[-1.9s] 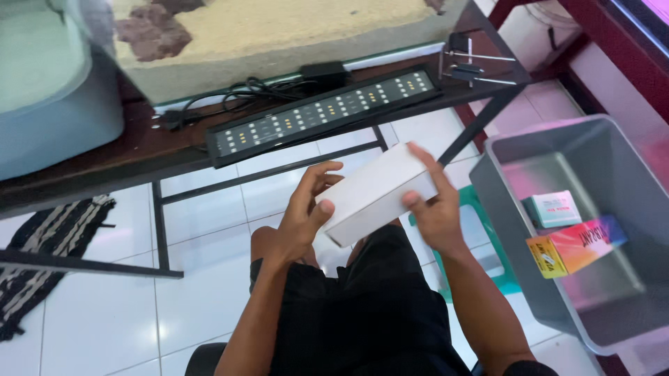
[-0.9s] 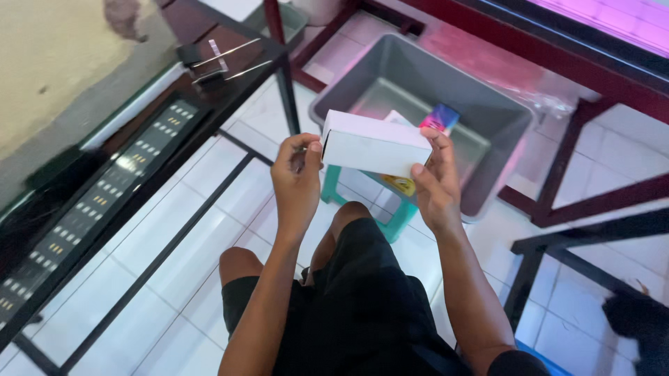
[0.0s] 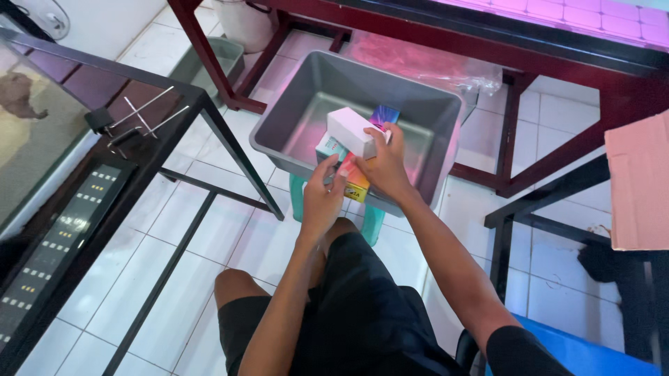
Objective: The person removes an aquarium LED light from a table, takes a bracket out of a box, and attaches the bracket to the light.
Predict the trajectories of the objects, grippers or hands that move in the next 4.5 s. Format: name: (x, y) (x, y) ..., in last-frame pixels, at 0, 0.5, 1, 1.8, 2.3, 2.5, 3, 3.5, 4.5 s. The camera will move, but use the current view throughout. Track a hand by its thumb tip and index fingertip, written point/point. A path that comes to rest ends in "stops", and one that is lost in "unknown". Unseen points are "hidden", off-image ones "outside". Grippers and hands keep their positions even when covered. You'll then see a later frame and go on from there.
white cardboard box: (355, 132) (363, 104) stops
black LED light bar with cord: (57, 251) (57, 251) (57, 251) (57, 251) (59, 263) (64, 261) (69, 262) (67, 295) outside
left hand: (347, 179)/(339, 160) (326, 172)/(331, 156) (223, 206)/(217, 184) (53, 353)/(64, 329) outside/(47, 362) outside/(48, 359) outside/(53, 355) (18, 372)/(14, 354) outside
right hand: (350, 161)/(366, 132) (326, 185)/(318, 157) (228, 220)/(212, 190) (64, 348)/(31, 330) (59, 344)/outside (72, 341)/outside (77, 332)/outside (45, 360)/outside outside

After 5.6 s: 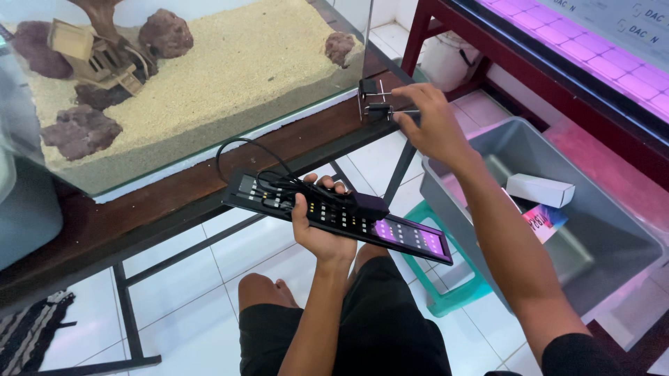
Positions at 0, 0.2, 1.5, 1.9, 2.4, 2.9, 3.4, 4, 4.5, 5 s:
black LED light bar with cord: (340, 217) (344, 216) (326, 220) (323, 220) (275, 243) (151, 339) (150, 370) (201, 332) (194, 312) (193, 314)
wire bracket with black clip: (372, 89) (372, 89) (366, 86) (386, 71) (361, 188) (329, 232) (325, 279) (344, 279) (312, 255) (310, 256)
left hand: (300, 201)/(315, 183) (304, 197)/(318, 183) (292, 207)/(305, 191) (286, 207)/(299, 193) (202, 243)/(229, 211) outside/(69, 336) outside outside/(124, 346) (111, 362)/(128, 319) (111, 365)/(128, 322)
right hand: (398, 124)/(395, 100) (391, 122)/(386, 101) (354, 104)/(357, 103) (378, 95)/(373, 88) (368, 211)/(361, 178) (351, 238)/(354, 250) (353, 286)/(359, 299) (372, 288)/(376, 309) (334, 258)/(337, 279) (333, 256)/(333, 279)

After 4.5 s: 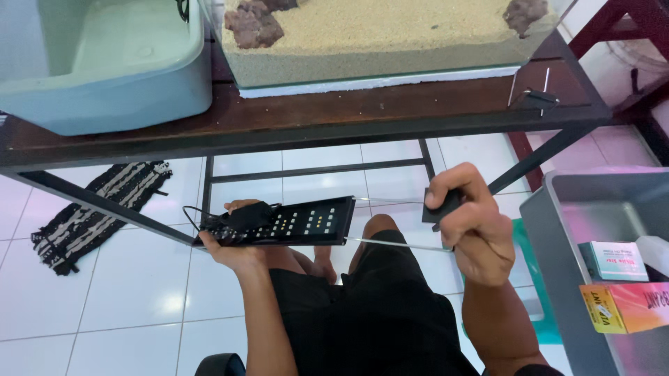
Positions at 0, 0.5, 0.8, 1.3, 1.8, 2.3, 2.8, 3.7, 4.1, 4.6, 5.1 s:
black LED light bar with cord: (277, 225) (276, 226) (276, 227) (277, 226) (283, 224) (281, 223) (278, 224) (269, 226) (267, 219) (297, 181) (425, 171)
wire bracket with black clip: (429, 217) (421, 218) (417, 216) (415, 212) (399, 202) (389, 203) (384, 199) (386, 188) (412, 181) (404, 218) (435, 247)
left hand: (205, 234)/(225, 207) (204, 237)/(225, 209) (207, 238)/(226, 212) (208, 235)/(229, 212) (208, 229)/(230, 206) (208, 229)/(231, 207) (207, 232)/(228, 214) (199, 237)/(221, 221) (224, 220)/(224, 199) (322, 185)/(298, 150) (450, 192)/(441, 157)
right hand: (454, 229)/(447, 251) (446, 227)/(438, 250) (439, 223)/(433, 244) (439, 222)/(429, 233) (376, 241)/(376, 222) (365, 239)/(362, 209) (381, 203)/(371, 201) (385, 196)/(385, 181) (388, 202)/(413, 165) (403, 200)/(431, 172) (462, 175)/(479, 162)

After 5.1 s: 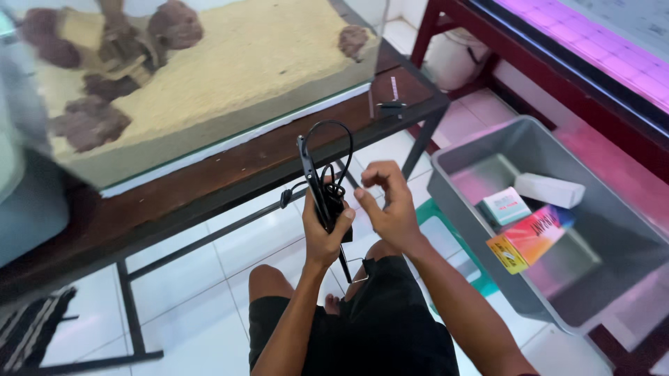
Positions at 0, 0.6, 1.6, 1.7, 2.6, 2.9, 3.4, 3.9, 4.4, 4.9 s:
black LED light bar with cord: (324, 204) (366, 210) (310, 226) (307, 232) (284, 268) (291, 267) (296, 265) (280, 260) (262, 268) (248, 270)
wire bracket with black clip: (359, 269) (378, 270) (329, 284) hidden hidden hidden hidden hidden (288, 323) (283, 325)
wire bracket with black clip: (390, 104) (388, 113) (400, 129) (409, 148) (365, 236) (350, 241) (343, 236) (281, 226) (249, 213) (225, 204)
left hand: (352, 215)/(334, 185) (390, 224)/(378, 206) (338, 248)/(326, 217) (331, 254)/(317, 226) (303, 285)/(283, 251) (313, 283)/(285, 249) (317, 283)/(290, 250) (304, 277)/(281, 256) (292, 277)/(275, 255) (274, 275)/(263, 261)
right hand: (356, 196)/(366, 180) (381, 125)/(380, 109) (411, 162)/(391, 121) (427, 200)/(410, 129) (439, 287)/(377, 196) (416, 292)/(356, 205) (383, 292)/(339, 206) (276, 282)/(267, 211) (260, 235)/(250, 194) (260, 213)/(228, 206)

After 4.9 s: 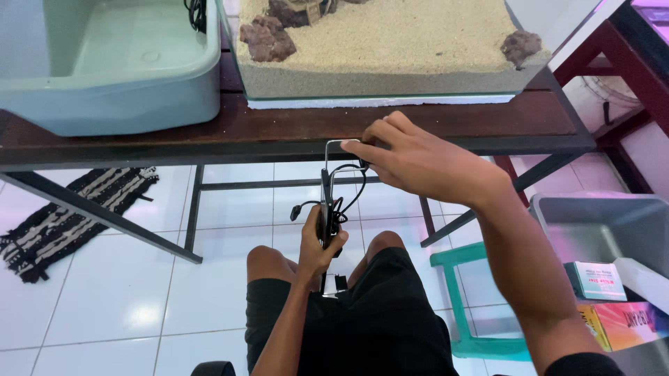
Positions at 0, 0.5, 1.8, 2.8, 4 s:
black LED light bar with cord: (325, 222) (320, 215) (334, 202) (295, 207) (361, 217)
wire bracket with black clip: (337, 284) (339, 280) (333, 333) (375, 318) (521, 266)
wire bracket with black clip: (353, 153) (337, 136) (375, 32) (180, 59) (171, 229)
left hand: (347, 237)/(339, 220) (343, 224)/(333, 201) (324, 196)/(344, 170) (311, 253)/(339, 176) (354, 228)/(303, 207)
right hand: (378, 173)/(353, 156) (357, 152)/(341, 138) (322, 252)/(349, 180) (337, 292)/(337, 210) (386, 229)/(370, 219)

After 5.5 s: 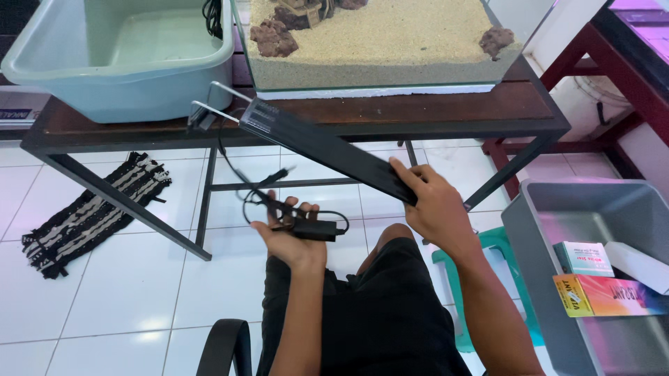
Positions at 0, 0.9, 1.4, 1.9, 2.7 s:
black LED light bar with cord: (334, 154) (331, 157) (323, 161) (310, 168) (311, 114)
wire bracket with black clip: hidden (451, 242) (460, 237) (445, 209) (406, 121)
wire bracket with black clip: (207, 113) (159, 113) (156, 139) (155, 155) (131, 122)
left hand: (257, 231)/(272, 198) (324, 233)/(298, 170) (290, 175)/(292, 151) (280, 168)/(274, 165) (266, 110)/(265, 107)
right hand: (413, 207)/(392, 168) (399, 203)/(383, 172) (393, 201)/(378, 187) (381, 195)/(373, 187) (385, 130)/(378, 128)

